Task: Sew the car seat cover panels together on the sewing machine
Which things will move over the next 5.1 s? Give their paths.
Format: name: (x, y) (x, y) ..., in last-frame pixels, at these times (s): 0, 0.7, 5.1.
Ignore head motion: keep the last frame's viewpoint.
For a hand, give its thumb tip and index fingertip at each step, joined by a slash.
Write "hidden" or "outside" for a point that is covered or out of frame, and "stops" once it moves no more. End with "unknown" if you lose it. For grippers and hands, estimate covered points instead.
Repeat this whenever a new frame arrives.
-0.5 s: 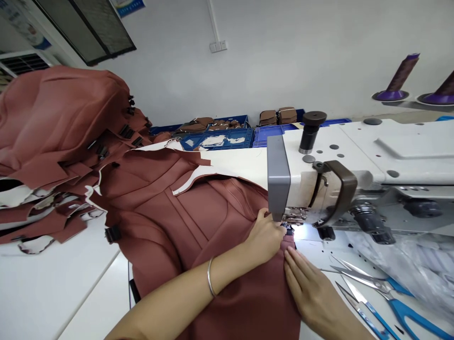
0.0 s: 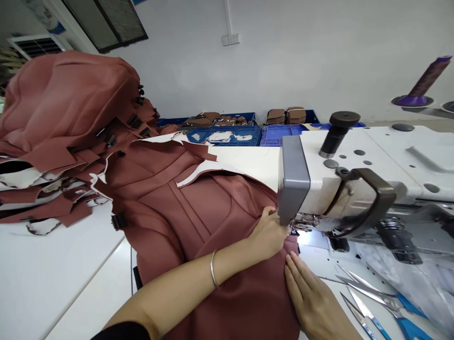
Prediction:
red-brown car seat cover: (209, 231) (208, 233) (202, 239)
left hand: (288, 231)/(285, 236) (285, 241)/(284, 242) outside
right hand: (297, 290)/(284, 271) (297, 269)/(296, 247) (288, 287)/(270, 272)

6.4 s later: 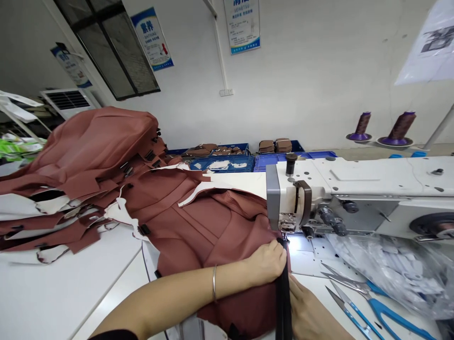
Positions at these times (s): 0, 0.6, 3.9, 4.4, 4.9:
red-brown car seat cover: (213, 236) (214, 234) (217, 220) (216, 213) (212, 213)
long black plastic strip: (283, 293) (284, 291) (286, 289) (287, 252) (289, 276)
left hand: (281, 260)/(282, 255) (283, 263)/(282, 258) (289, 278)/(288, 283) (296, 251)/(293, 262) unknown
right hand: (280, 301)/(269, 288) (280, 303)/(268, 284) (286, 292)/(273, 292) (296, 282)/(283, 286) (297, 273)/(277, 263)

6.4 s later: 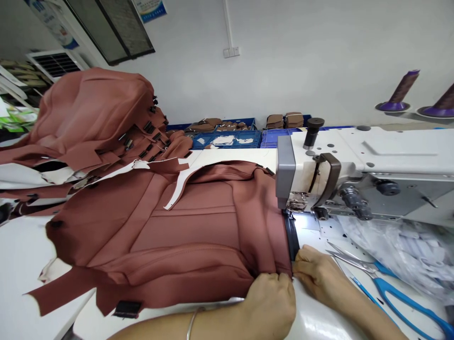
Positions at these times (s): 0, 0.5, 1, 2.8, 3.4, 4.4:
long black plastic strip: (292, 236) (291, 235) (290, 227) (292, 235) stops
left hand: (290, 303)/(288, 292) (290, 303)/(284, 297) (275, 299)/(274, 288) unknown
right hand: (297, 268)/(298, 280) (288, 273)/(289, 278) (284, 264)/(294, 275) (295, 284)/(289, 289) (290, 294)/(279, 285) (302, 292)/(291, 277)

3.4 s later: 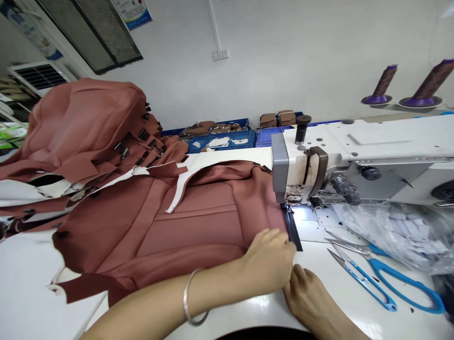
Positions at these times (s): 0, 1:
left hand: (289, 265)/(287, 265) (292, 251)/(285, 229)
right hand: (294, 282)/(283, 276) (305, 279)/(293, 267)

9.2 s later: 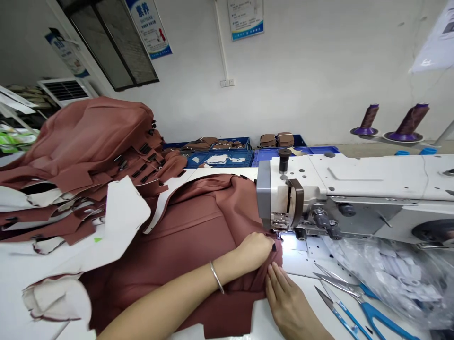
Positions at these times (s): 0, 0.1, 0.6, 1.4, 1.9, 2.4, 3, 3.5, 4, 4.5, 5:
small black plastic clip: hidden (276, 248) (280, 246) (277, 243) (277, 241) (278, 241) (273, 235) (274, 235) (274, 235) hidden hidden
small black plastic clip: hidden hidden hidden hidden hidden hidden hidden (266, 250) (274, 249) (278, 250) (278, 243)
right hand: (272, 293)/(264, 279) (273, 292)/(265, 278) (274, 294)/(265, 279) (275, 295)/(265, 281) (274, 293)/(264, 280) (274, 285)/(264, 274) (275, 271)/(266, 259) (272, 282)/(265, 270) (274, 283)/(267, 275) (274, 284)/(267, 273) (272, 278)/(267, 269)

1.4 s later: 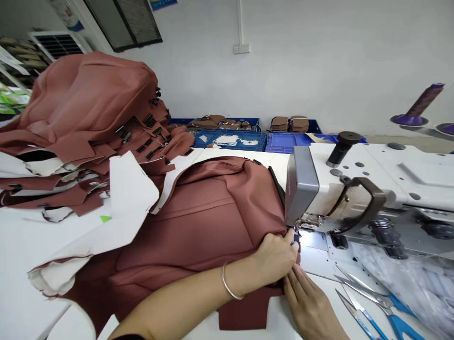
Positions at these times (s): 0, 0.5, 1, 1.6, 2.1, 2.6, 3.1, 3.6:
red-brown car seat cover: (188, 236) (189, 232) (190, 230) (192, 225) (193, 228) (195, 229) (195, 227) (194, 223)
small black plastic clip: hidden hidden hidden hidden (285, 246) (292, 245) (295, 246) (295, 239)
left hand: (293, 256)/(291, 252) (294, 254)/(291, 250) (289, 244)/(288, 242) (284, 247)/(288, 239) (292, 249)/(294, 256) (295, 256)/(293, 251) (297, 259)/(291, 255) (293, 251)/(288, 248)
right hand: (293, 293)/(281, 277) (292, 291)/(280, 276) (291, 283)/(280, 269) (291, 268)/(281, 253) (290, 280)/(282, 265) (292, 281)/(283, 271) (291, 283)/(283, 269) (289, 275)/(282, 264)

